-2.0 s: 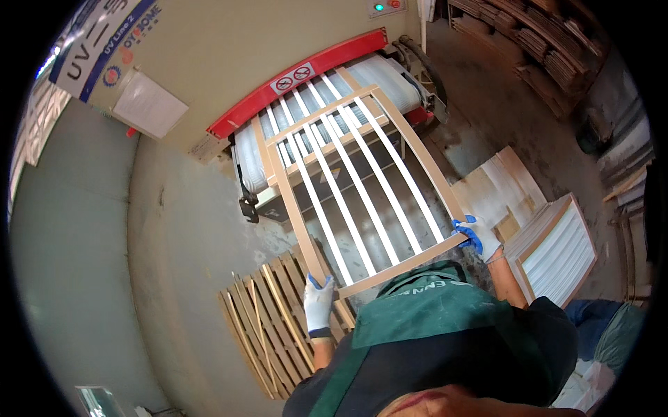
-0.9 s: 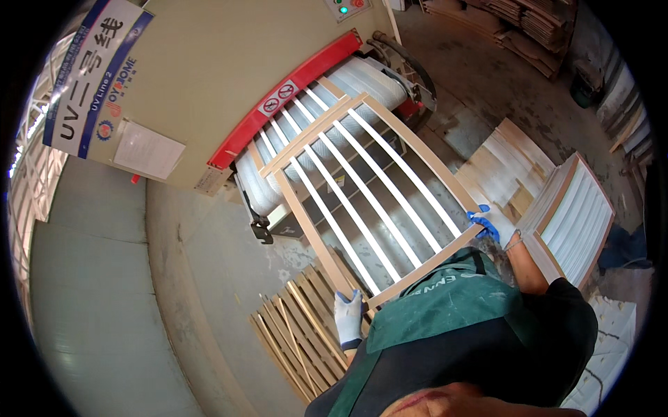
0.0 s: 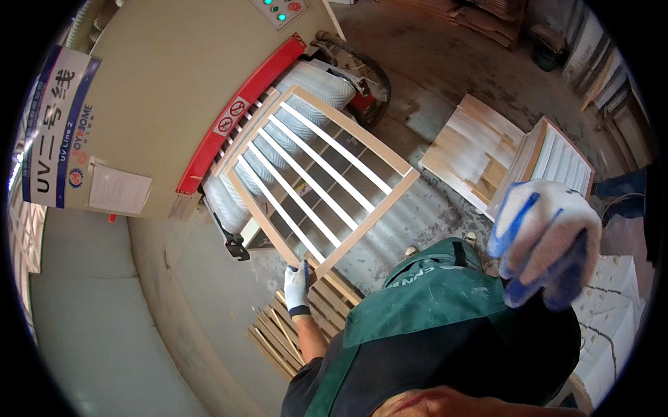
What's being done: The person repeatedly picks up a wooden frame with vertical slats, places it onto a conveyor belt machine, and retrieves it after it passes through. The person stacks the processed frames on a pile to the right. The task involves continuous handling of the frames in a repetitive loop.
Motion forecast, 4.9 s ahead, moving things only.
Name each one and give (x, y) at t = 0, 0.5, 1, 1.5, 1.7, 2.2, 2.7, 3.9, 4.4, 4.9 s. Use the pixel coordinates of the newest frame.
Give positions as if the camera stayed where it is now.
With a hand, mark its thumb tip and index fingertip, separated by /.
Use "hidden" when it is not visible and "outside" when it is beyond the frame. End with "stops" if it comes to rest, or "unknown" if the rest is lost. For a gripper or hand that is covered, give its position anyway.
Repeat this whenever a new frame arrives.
wooden frame with white slats: (313, 177) (294, 167) (270, 144) (261, 121) (261, 121) (261, 121) (261, 121) (261, 121) (261, 121) hidden
wooden frame with white slats: (564, 167) (564, 167) (564, 167) (564, 167) (564, 167) (563, 188) (548, 186) (399, 164) (300, 209) (288, 200)
left hand: (304, 263)/(303, 266) (289, 248)/(287, 245) (264, 215)/(267, 217) (352, 163)/(350, 161) (436, 184)/(434, 186) (489, 171)/(484, 172) (463, 163)/(458, 160) (365, 248)/(363, 252) (309, 269)/(315, 279) (303, 264)/(313, 272)
right hand: (554, 283)/(543, 278) (470, 220)/(466, 208) (480, 222)/(478, 223) (509, 247)/(506, 249) (527, 248)/(527, 249) (549, 237)/(552, 240) (516, 236)/(518, 242) (490, 198)/(489, 188) (407, 180)/(410, 176) (397, 165)/(401, 164)

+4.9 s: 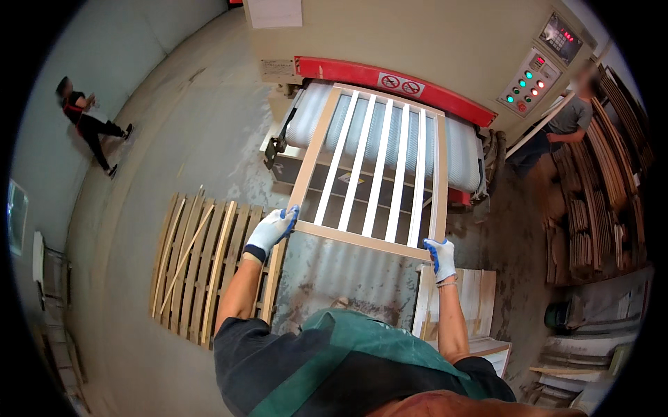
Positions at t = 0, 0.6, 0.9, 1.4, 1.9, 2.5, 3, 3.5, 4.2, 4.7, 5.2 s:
wooden frame with white slats: (373, 167) (372, 164) (373, 165) (371, 195) (372, 211) (381, 209) (382, 213) (389, 197) (393, 169) (393, 161) (397, 107)
wooden frame with white slats: hidden (372, 153) (418, 102) (418, 102) (418, 102) (418, 102) (418, 102) (418, 102) (418, 102) hidden hidden
left hand: (297, 210)/(292, 224) (294, 194)/(296, 206) (291, 208)/(293, 211) (281, 241)/(280, 243) (280, 261)/(277, 254) (282, 259)/(283, 269) (282, 260)/(283, 273) (290, 230)/(288, 247) (301, 207)/(301, 206) (307, 192)/(302, 177) (338, 233)/(333, 242)
right hand: (427, 240)/(429, 243) (434, 228)/(432, 227) (431, 232)/(429, 232) (431, 274)/(428, 271) (424, 288)/(425, 284) (425, 290)/(424, 288) (424, 286)/(423, 284) (444, 263)/(438, 261) (424, 308)/(418, 306) (421, 341)/(413, 333) (399, 388)/(393, 386)

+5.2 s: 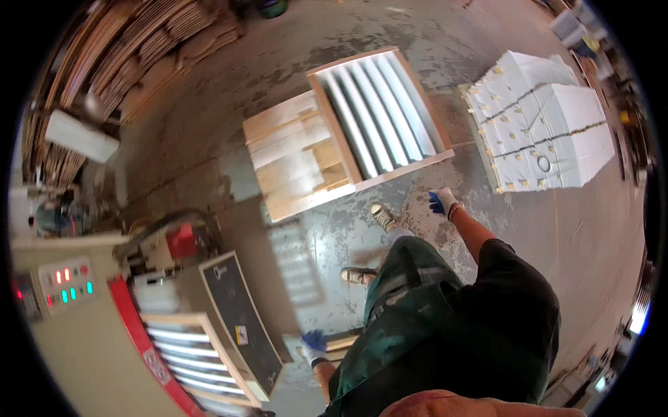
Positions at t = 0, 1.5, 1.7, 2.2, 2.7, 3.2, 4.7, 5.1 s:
wooden frame with white slats: (378, 113) (339, 180) (298, 234) (255, 363) (256, 393) (242, 389) (264, 382) (265, 376)
left hand: (301, 333)/(310, 327) (319, 266)/(314, 270) (323, 315)/(319, 316) (335, 373)/(336, 371) (319, 393)/(328, 391) (295, 399)/(302, 388) (342, 382)/(339, 381) (345, 380)/(342, 381)
right hand: (428, 188)/(428, 195) (437, 209)/(437, 209) (427, 204)/(428, 201) (313, 244)/(307, 237) (277, 290)/(278, 285) (249, 294)/(253, 292) (294, 269)/(296, 264) (307, 256)/(304, 253)

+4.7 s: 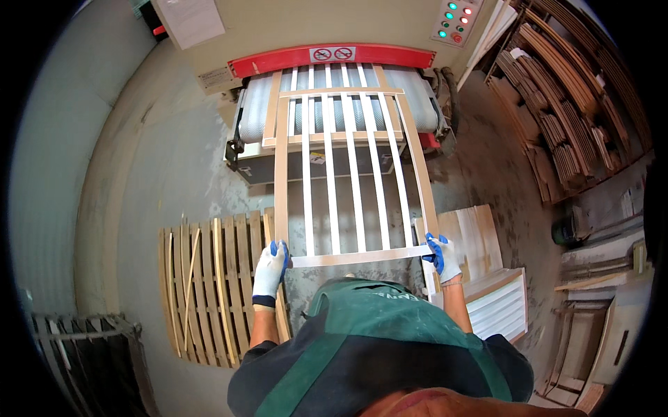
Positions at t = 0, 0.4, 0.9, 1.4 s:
left hand: (284, 252)/(282, 248) (288, 257)/(285, 252) (288, 262)/(287, 253) (288, 266)/(287, 256)
right hand: (430, 235)/(428, 236) (432, 247)/(429, 243) stops

